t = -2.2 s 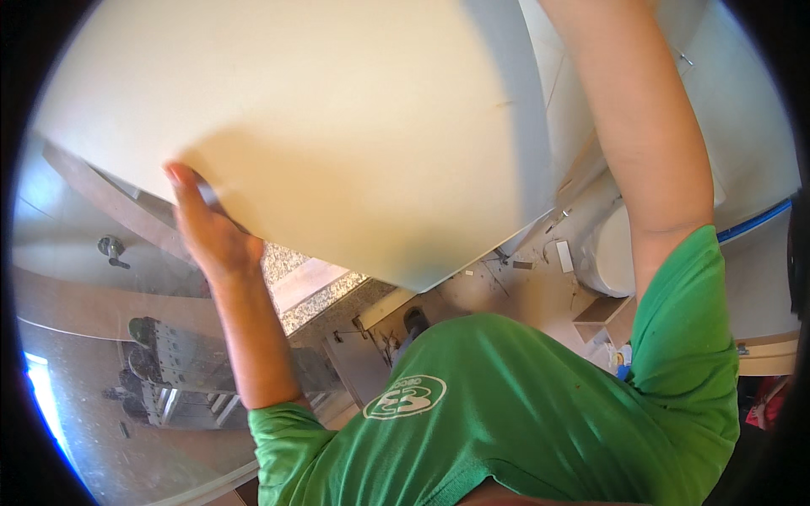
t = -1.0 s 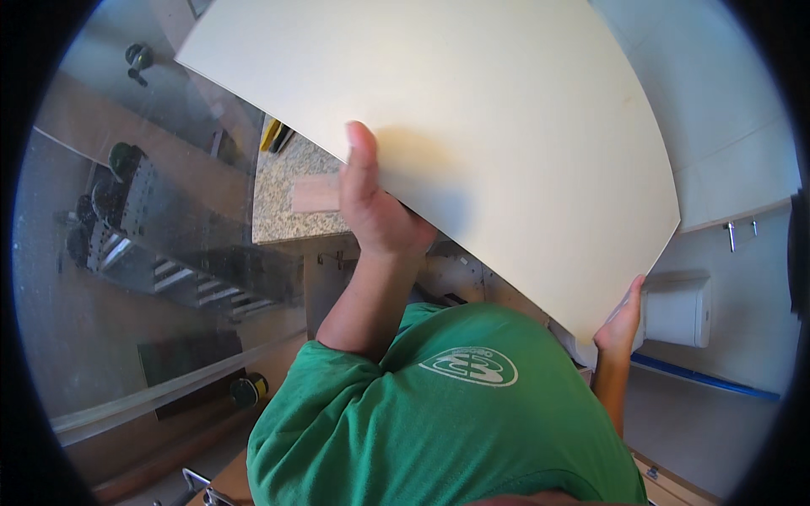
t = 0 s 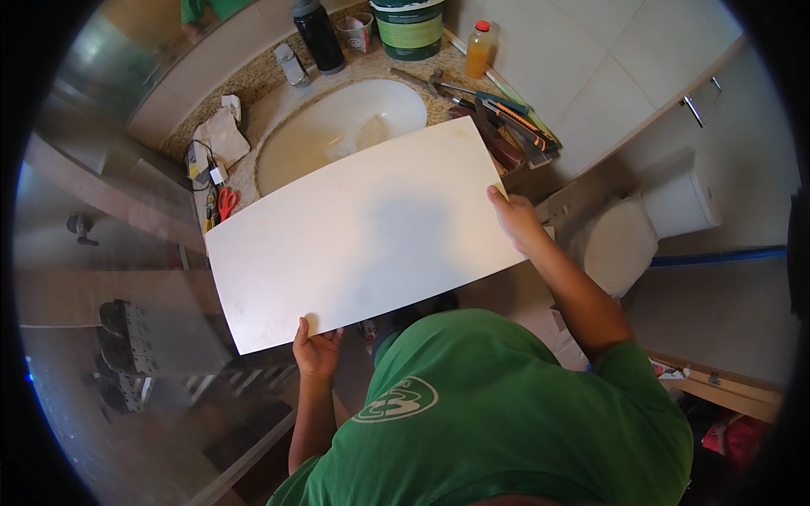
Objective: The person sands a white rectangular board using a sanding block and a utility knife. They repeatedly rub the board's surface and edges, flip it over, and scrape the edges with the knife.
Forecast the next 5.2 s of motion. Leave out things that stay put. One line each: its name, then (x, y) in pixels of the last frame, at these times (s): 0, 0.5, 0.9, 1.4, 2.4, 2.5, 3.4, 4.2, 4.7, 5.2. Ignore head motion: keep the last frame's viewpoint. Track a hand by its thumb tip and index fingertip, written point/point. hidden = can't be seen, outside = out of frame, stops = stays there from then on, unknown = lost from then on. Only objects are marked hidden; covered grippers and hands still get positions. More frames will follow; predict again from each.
white rectangular board: (361, 234) (355, 231) (358, 230) (368, 228) (361, 231) (363, 230) (374, 229) (383, 228) stops
wooden hand plane (sanding block): (491, 137) (491, 137) (491, 137) (483, 131) (447, 114) (445, 114) (455, 138) (470, 180) (552, 293) (538, 255)
left hand: (299, 318)/(314, 308) (287, 315)/(302, 306) (288, 316)/(312, 312) (378, 205)/(373, 204) (413, 129)/(410, 139) (416, 128)/(410, 136) (416, 126)/(403, 136) stops
right hand: (489, 188)/(498, 215) (464, 182)/(470, 203) (474, 189)/(481, 204) (485, 142)/(505, 135) (442, 119)/(473, 115) (437, 109)/(461, 98) (434, 109)/(453, 101) (473, 198)/(501, 187) (549, 302)/(560, 299) (574, 251)/(537, 248)

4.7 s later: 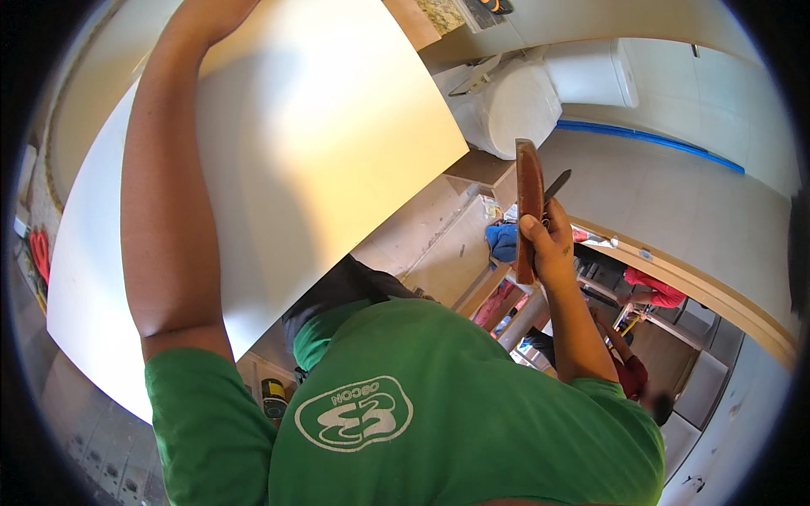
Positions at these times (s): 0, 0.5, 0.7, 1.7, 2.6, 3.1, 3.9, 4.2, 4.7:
white rectangular board: (247, 164) (251, 163) (253, 157) (224, 173) (232, 187) (237, 177) (225, 178) stops
wooden hand plane (sanding block): (530, 210) (523, 168) (532, 163) outside (390, 15) (522, 180) outside outside outside
left hand: outside/(241, 2) outside/(246, 2) outside/(249, 3) outside/(252, 13) outside/(250, 4) outside outside/(260, 5) outside outside
right hand: (519, 216)/(520, 203) (559, 156)/(498, 147) (569, 153)/(506, 143) outside (367, 17)/outside (505, 185)/(525, 168) outside outside outside

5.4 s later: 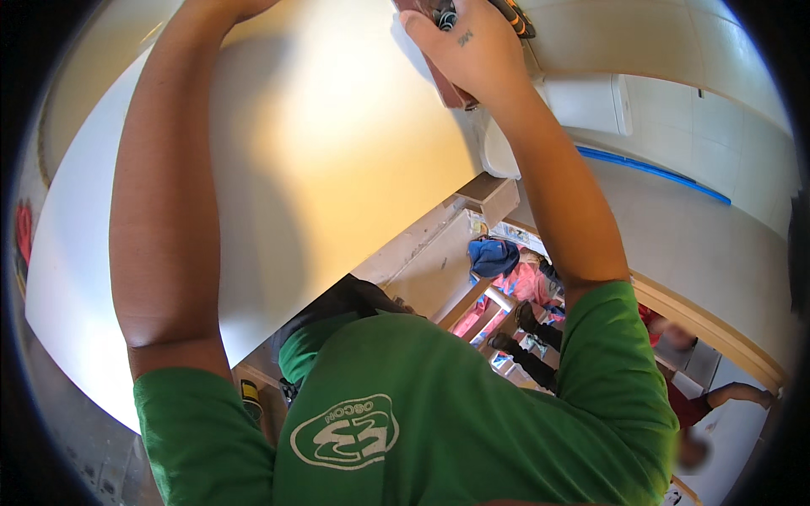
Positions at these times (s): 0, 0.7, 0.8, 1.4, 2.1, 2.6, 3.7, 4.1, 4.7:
white rectangular board: (247, 177) (245, 167) (243, 165) (179, 161) stops
wooden hand plane (sanding block): (434, 44) (469, 149) (490, 191) (483, 276) (468, 276) (475, 285) (521, 287) (540, 254) (560, 253)
left hand: outside outside outside (426, 160)/(444, 95) (401, 177)/(453, 154) (389, 165)/(447, 127) (486, 245)/(473, 223) (500, 291)/(503, 258) (521, 283)/(537, 257)
right hand: (410, 16)/outside (462, 169)/(489, 145) (481, 202)/(503, 173) (481, 273)/(483, 268) (467, 274)/(467, 264) (480, 277)/(468, 280) (542, 290)/(519, 267) (533, 291)/(525, 275) (520, 264)/(528, 243)

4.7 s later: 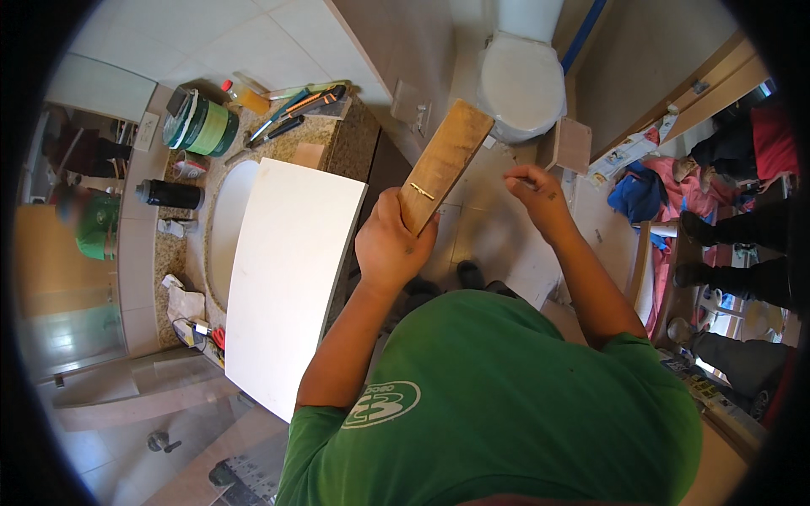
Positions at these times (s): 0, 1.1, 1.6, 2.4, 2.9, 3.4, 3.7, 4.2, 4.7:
wooden hand plane (sanding block): (442, 168) (376, 189) (412, 171) (478, 152) (385, 223) (476, 222) (476, 226) (479, 233) (466, 226)
left hand: (432, 217)/(401, 196) (372, 229)/(408, 219) (426, 231)/(393, 208) (437, 236)/(397, 189) (478, 234)/(452, 193) (314, 374)/(295, 381) (304, 393)/(294, 410) (263, 373)/(255, 389) (257, 371)/(248, 386)
right hand: (512, 192)/(507, 170) (515, 144)/(505, 143) (501, 159)/(503, 153) (612, 188)/(539, 113) (499, 158)/(461, 158) (505, 189)/(511, 201) (507, 206)/(521, 212) (513, 221)/(527, 224) (490, 205)/(499, 212)

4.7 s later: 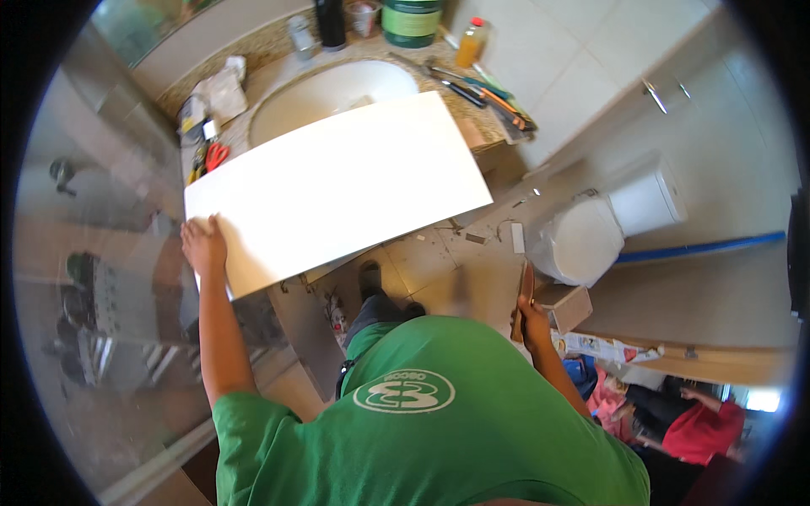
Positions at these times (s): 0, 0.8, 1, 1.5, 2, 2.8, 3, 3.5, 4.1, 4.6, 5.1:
white rectangular board: (335, 190) (335, 190) (335, 190) (335, 190) (337, 198) (331, 172) (312, 88) (339, 147) (344, 170) (356, 187) (354, 205)
wooden hand plane (sanding block): (524, 300) (481, 100) (467, 100) stops
left hand: (212, 217)/(187, 220) (214, 227)/(192, 225) (214, 230)/(192, 227) (214, 228)/(192, 226) (196, 218)/(191, 228) (166, 188)/(168, 205) (87, 179)/(105, 177) (96, 285)/(124, 271) (150, 277)/(141, 246) (166, 279)/(163, 249) (199, 289)/(202, 262)
right hand: (521, 298)/(518, 306) (484, 128)/(496, 123) (477, 126)/(489, 119) (469, 117)/(486, 112) (435, 111)/(450, 121) (449, 81)/(469, 99) (534, 8)/(531, 20) (574, 83)/(554, 97) (528, 102)/(516, 120) (521, 121)/(504, 119) (505, 151)/(489, 156)

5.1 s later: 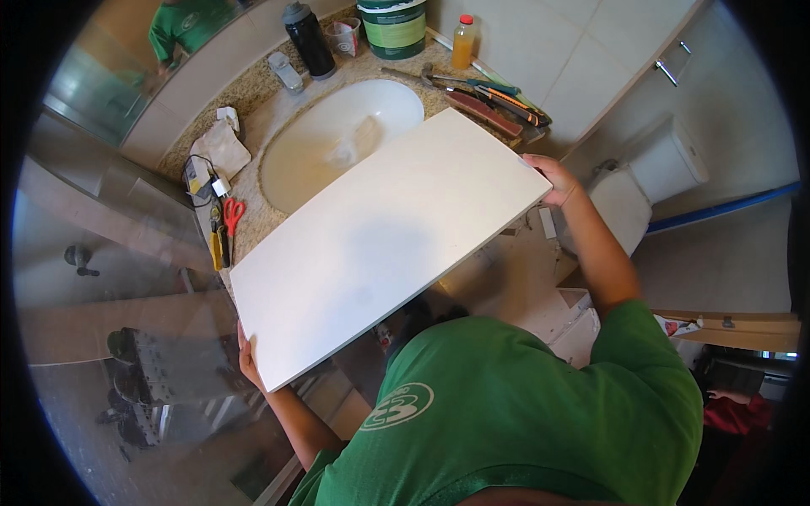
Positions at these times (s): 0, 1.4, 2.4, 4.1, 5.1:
white rectangular board: (383, 240) (379, 231) (394, 227) (388, 230) (385, 233)
wooden hand plane (sanding block): (485, 113) (485, 113) (485, 113) (472, 105) (440, 70)
left hand: (247, 346)/(244, 319) (365, 211)/(342, 186) (417, 118)/(398, 132) (414, 112)/(400, 128) (411, 106)/(406, 122)
right hand: (525, 156)/(509, 162) (542, 191)/(535, 210) (518, 189)/(503, 199) (493, 119)/(509, 126) (440, 66)/(446, 76)

